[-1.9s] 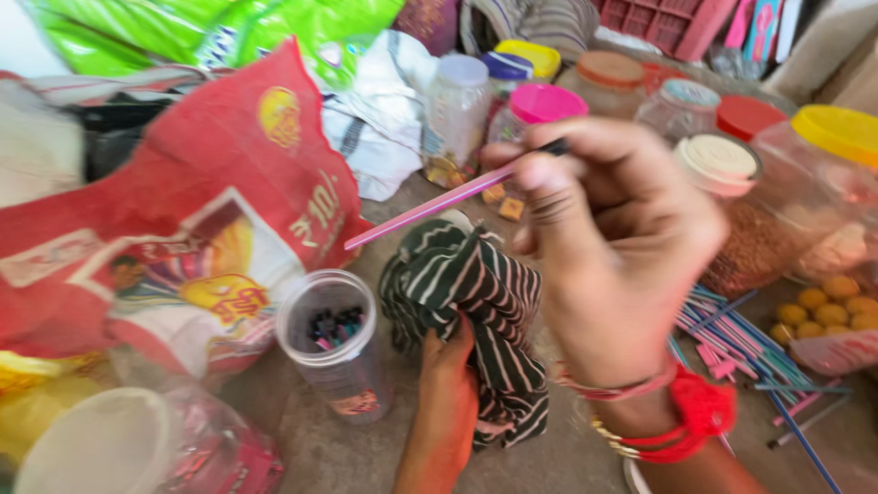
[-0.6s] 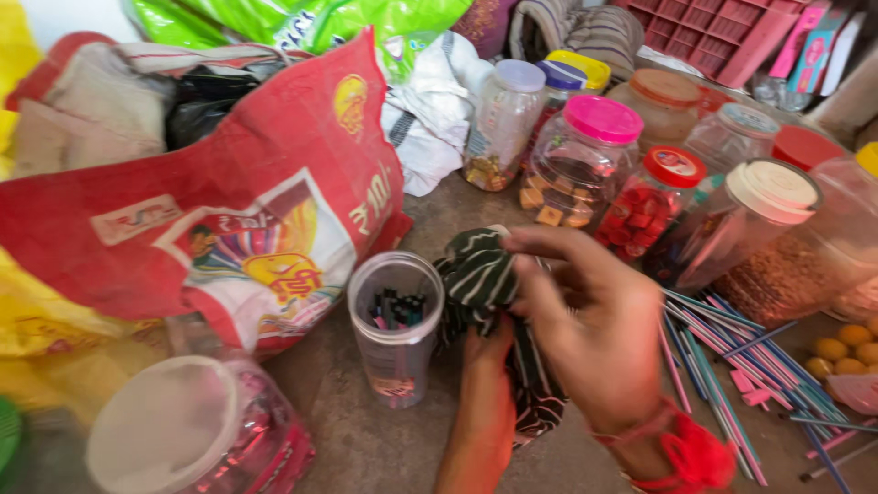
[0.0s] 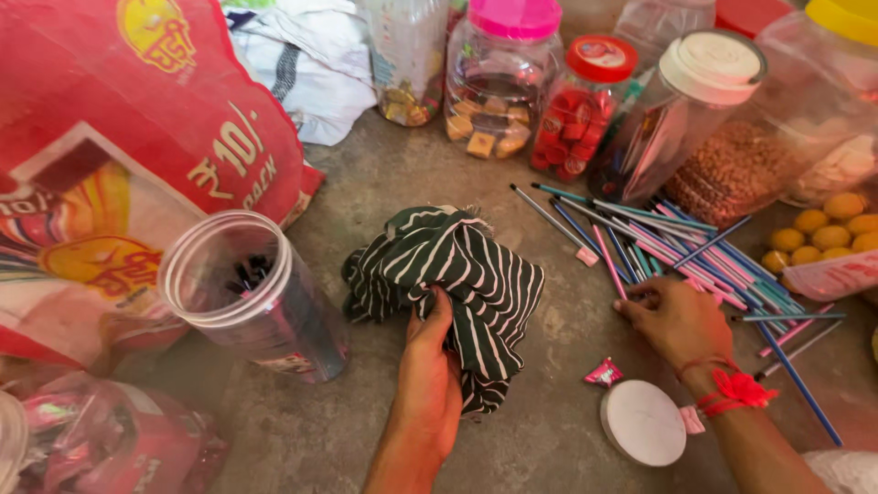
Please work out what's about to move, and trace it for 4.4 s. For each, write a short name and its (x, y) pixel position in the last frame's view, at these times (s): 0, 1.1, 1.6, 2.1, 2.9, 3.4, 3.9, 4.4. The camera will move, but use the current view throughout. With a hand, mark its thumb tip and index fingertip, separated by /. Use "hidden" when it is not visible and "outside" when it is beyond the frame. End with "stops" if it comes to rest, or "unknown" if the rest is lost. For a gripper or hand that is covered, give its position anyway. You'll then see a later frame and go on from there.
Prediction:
dark striped cloth: (450, 291) (483, 338) (507, 346) (490, 333) (518, 343) (492, 342) (463, 314) (433, 297)
pink pencil: (609, 263) (519, 293) (596, 292) (473, 284) (594, 303) (611, 213) (496, 261) (276, 89)
left hand: (438, 289)/(449, 269) (503, 330)/(519, 335) (532, 354)/(529, 358) (476, 316)/(489, 315) (544, 351)/(554, 337) (486, 312)/(496, 296) (477, 317)/(484, 285) (454, 302)/(440, 294)
right hand: (624, 306)/(633, 296) (572, 291)/(556, 288) (631, 275)/(622, 269) (550, 318)/(552, 312) (591, 280)/(582, 303) (682, 252)/(669, 256) (515, 310)/(515, 266) (441, 25)/(470, 14)

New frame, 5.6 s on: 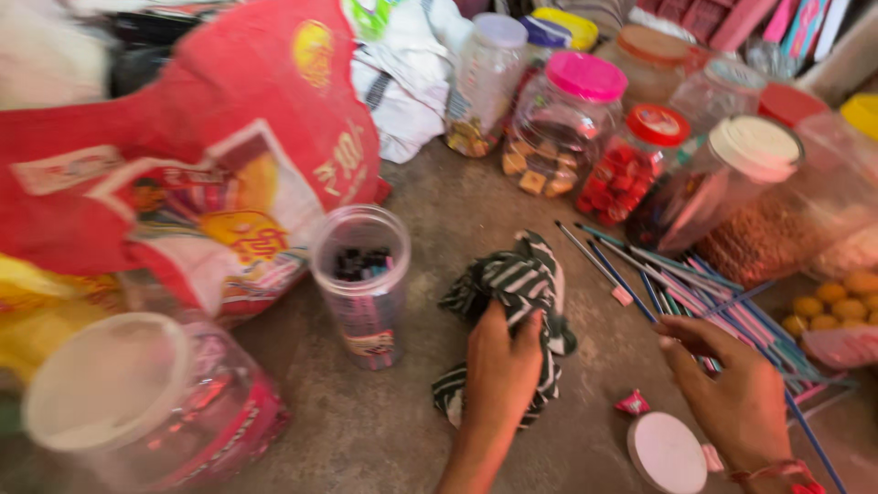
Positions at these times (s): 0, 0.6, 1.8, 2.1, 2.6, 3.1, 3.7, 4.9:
dark striped cloth: (514, 309) (539, 330) (524, 336) (537, 337) (564, 352) (565, 354) (572, 346) (549, 360)
pink pencil: hidden (714, 388) (575, 376) (595, 394) (642, 326) (675, 330) (559, 315) (430, 332)
left hand: (537, 309)/(528, 290) (524, 311)/(523, 305) (512, 326)/(518, 327) (559, 353)/(553, 351) (593, 372)/(601, 367) (589, 383)/(593, 372) (570, 331)/(575, 336) (488, 312)/(534, 295)
right hand: (668, 348)/(669, 327) (686, 374)/(706, 367) (552, 393)/(544, 388) (563, 380)/(556, 378) (638, 339)/(623, 329) (705, 310)/(698, 307) (606, 371)/(593, 370) (514, 209)/(515, 206)

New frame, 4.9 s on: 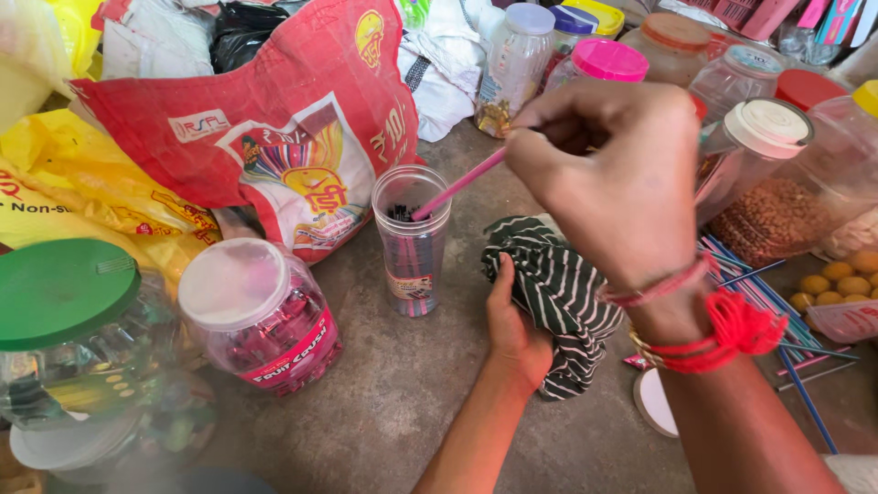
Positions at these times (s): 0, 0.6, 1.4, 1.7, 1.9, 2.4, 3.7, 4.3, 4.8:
dark striped cloth: (556, 299) (551, 301) (581, 324) (580, 322) (576, 324) (555, 317) (596, 316) (573, 321) (551, 311)
grey pencil: hidden hidden (692, 315) (704, 312) (700, 298) (559, 275) (647, 319) (763, 240) (570, 162)
left hand: (504, 255)/(545, 245) (506, 265)/(550, 257) (536, 294)/(570, 291) (529, 283)/(562, 284) (526, 285)/(555, 284) (564, 312)/(561, 301) (623, 327)/(621, 330) (575, 290)/(569, 282) (538, 277)/(539, 278)
right hand: (525, 138)/(526, 139) (634, 248)/(640, 242) (697, 343)/(709, 341) (723, 338)/(720, 339) (720, 314)/(711, 323) (584, 363)/(573, 356) (680, 285)/(660, 283) (828, 276)/(839, 266) (691, 131)/(716, 122)

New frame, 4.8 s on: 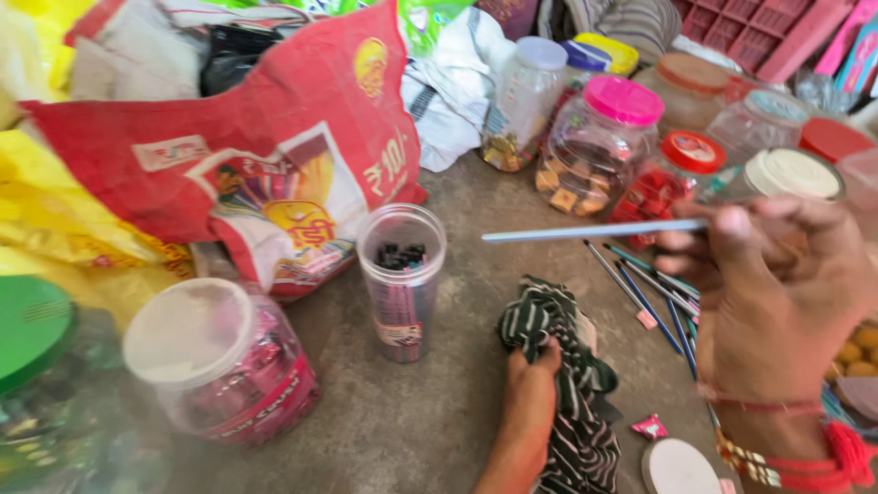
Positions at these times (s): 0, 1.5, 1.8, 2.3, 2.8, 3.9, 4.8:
dark striped cloth: (565, 377) (556, 380) (565, 386) (573, 393) (569, 391) (581, 411) (603, 402)
teal pencil: (718, 395) (718, 395) (697, 394) (669, 358) hidden (581, 346) (718, 370)
left hand: (553, 339)/(553, 339) (532, 333)/(564, 341) (539, 341)/(568, 347) (547, 343)/(574, 353) (589, 388)/(583, 373) (584, 365)/(576, 371) (623, 395)/(621, 381)
right hand: (735, 212)/(763, 204) (711, 424)/(732, 422) (700, 421)/(717, 420) (668, 398)/(661, 400) (639, 386)/(624, 384) (643, 403)/(636, 397) (793, 364)/(774, 367)

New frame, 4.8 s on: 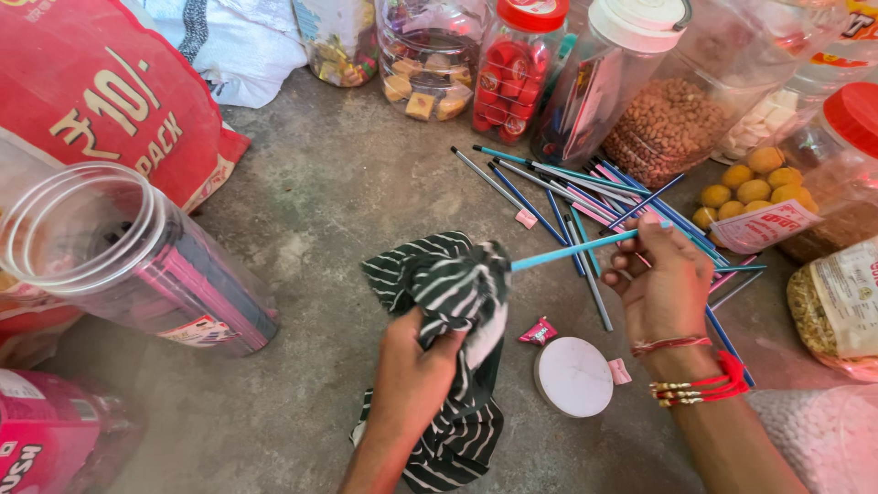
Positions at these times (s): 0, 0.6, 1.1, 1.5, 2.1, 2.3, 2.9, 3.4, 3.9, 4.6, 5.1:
dark striped cloth: (450, 329) (437, 339) (441, 342) (427, 315) (430, 322) (413, 316) (348, 308) (353, 305) (364, 309) (403, 325) (408, 322)
teal pencil: (576, 248) (573, 278) (569, 307) (452, 273) (485, 261) (472, 264) outside hidden hidden hidden hidden
grey pencil: (593, 283) (593, 283) (593, 283) (593, 283) (593, 283) (593, 283) (593, 283) (593, 283) (593, 283) (518, 279) (457, 277)
left hand: (468, 314)/(469, 297) (450, 304)/(456, 303) (455, 309)/(464, 306) (452, 314)/(455, 303) (443, 324)/(452, 292) (424, 315)/(426, 282) (369, 310)/(353, 268) (374, 300)/(362, 280) (379, 295)/(378, 272) (411, 301)/(412, 293) (436, 323)/(445, 301)
right hand: (644, 219)/(629, 227) (469, 333)/(462, 321) (487, 309)/(479, 317) (464, 399)/(471, 389) (506, 271)/(503, 237) (475, 261)/(484, 240) outside (128, 162)/(159, 144) (591, 263)/(596, 263) (461, 355)/(460, 344) (465, 285)/(457, 275)

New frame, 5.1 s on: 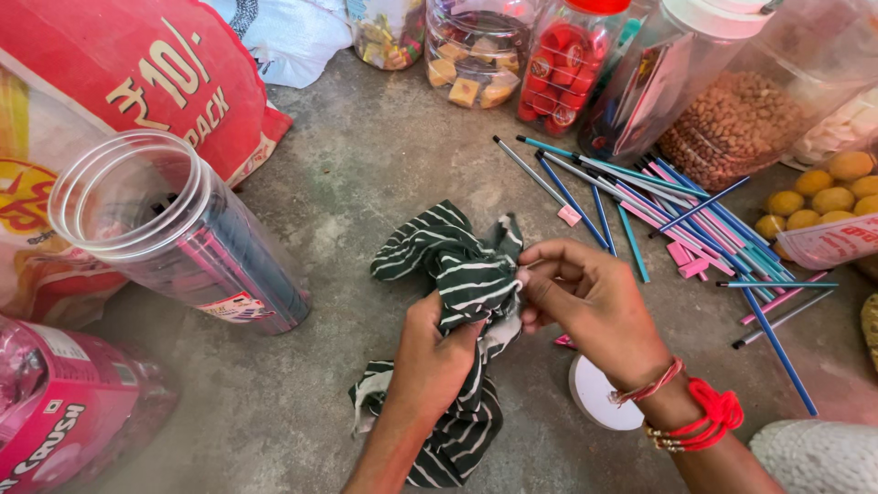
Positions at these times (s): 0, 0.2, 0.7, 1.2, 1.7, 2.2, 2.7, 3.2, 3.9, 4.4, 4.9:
dark striped cloth: (460, 309) (468, 309) (446, 324) (456, 323) (475, 331) (469, 329) (449, 317) (445, 295) (337, 256) (291, 295) (367, 264)
grey pencil: (508, 268) (526, 273) (550, 189) (507, 254) (552, 292) (546, 277) (479, 267) (521, 258) outside hidden hidden
left hand: (488, 312)/(499, 291) (496, 324)/(510, 301) (448, 285)/(451, 275) (471, 312)/(474, 299) (496, 337)/(510, 331) (489, 323)/(497, 327) (480, 295)/(477, 289) (467, 328)/(461, 308) (393, 271)/(363, 249) (389, 262)/(385, 258) (425, 284)/(394, 267)
right hand: (524, 276)/(514, 265) (533, 272)/(524, 284) (654, 210)/(641, 222) (539, 295)/(543, 314) (646, 199)/(632, 218) (586, 266)/(567, 255) (541, 288)/(532, 282) (520, 285)/(521, 244) unknown

